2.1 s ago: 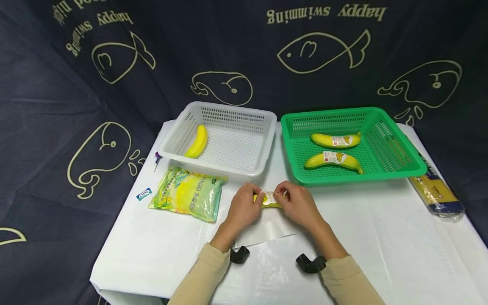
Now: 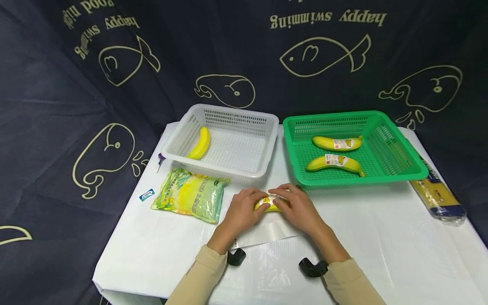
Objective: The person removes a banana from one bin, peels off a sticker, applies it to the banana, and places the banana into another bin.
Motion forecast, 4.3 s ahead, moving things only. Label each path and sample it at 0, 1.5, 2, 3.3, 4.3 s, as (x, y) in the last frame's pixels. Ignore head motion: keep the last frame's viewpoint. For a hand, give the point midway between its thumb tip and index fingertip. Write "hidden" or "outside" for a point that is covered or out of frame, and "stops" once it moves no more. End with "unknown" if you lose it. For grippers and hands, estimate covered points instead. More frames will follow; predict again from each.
yellow banana: (270, 204) (275, 209) (272, 210) (278, 206) (296, 212)
banana label sticker: (269, 203) (275, 206) (272, 207) (283, 205) (300, 209)
left hand: (270, 202) (271, 206) (268, 207) (264, 206) (305, 181)
right hand: (273, 198) (274, 206) (275, 212) (289, 209) (307, 214)

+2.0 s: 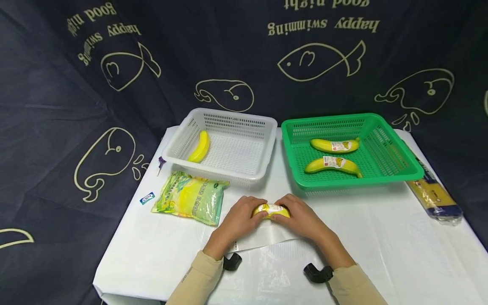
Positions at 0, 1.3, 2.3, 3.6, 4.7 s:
yellow banana: (271, 210) (277, 206) (295, 212) (321, 213) (321, 216)
banana label sticker: (271, 208) (282, 205) (299, 210) (321, 209) (321, 211)
left hand: (268, 209) (263, 207) (303, 182) (302, 179) (303, 212)
right hand: (274, 213) (288, 210) (306, 215) (368, 190) (381, 178)

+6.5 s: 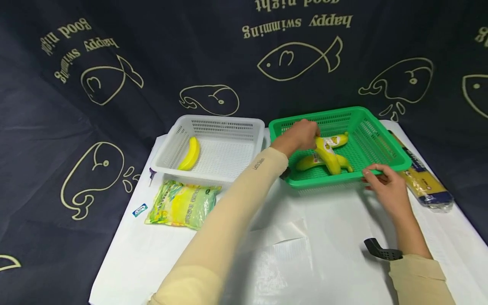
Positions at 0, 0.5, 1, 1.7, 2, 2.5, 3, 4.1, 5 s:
yellow banana: (326, 154) (331, 159) (322, 171) stops
banana label sticker: (328, 148) (334, 155) (321, 168) stops
left hand: (318, 142) (321, 154) (321, 153) (278, 135) (235, 137) (198, 147) (185, 163) (162, 157) (154, 158)
right hand: (367, 171) (367, 171) (367, 171) (367, 173) (367, 172) (367, 173) (367, 172) (363, 168) (277, 148)

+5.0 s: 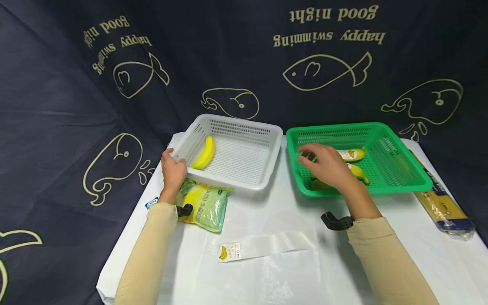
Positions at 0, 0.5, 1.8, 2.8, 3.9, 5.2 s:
yellow banana: (207, 153) (207, 153) hidden (217, 148) (267, 186) (285, 210)
left hand: (174, 154) (175, 154) (176, 156) (176, 153) (180, 159) (180, 169)
right hand: (298, 155) (235, 142) unknown

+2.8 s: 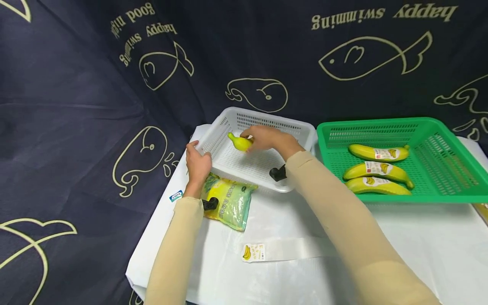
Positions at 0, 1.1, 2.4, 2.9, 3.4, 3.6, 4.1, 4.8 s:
yellow banana: (242, 143) (301, 188) (317, 213) stops
white sticker backing strip: (290, 249) (290, 249) (292, 249) (316, 252) (318, 252) (319, 253) (319, 256) (315, 244)
left hand: (200, 147) (204, 154) (204, 164) (259, 195) (300, 222) (305, 228) (313, 236) (313, 226)
right hand: (244, 146) (299, 197) (283, 252) (309, 242) (314, 240) (316, 237) (319, 237) (323, 235)

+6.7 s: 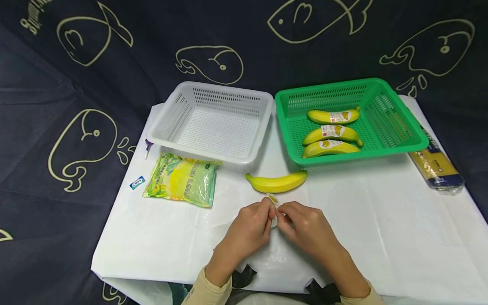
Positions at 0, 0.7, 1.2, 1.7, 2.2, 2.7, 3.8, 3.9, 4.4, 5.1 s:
white sticker backing strip: (274, 219) (273, 222) (269, 221) (273, 227) (275, 229) (272, 227) (270, 232) stops
left hand: (271, 215) (272, 212) (274, 212) (278, 223) (280, 226) (276, 220) (277, 223) stops
right hand: (282, 216) (280, 216) (274, 215) (277, 221) (281, 227) (277, 226) (276, 230) (277, 230) (280, 230) (281, 228)

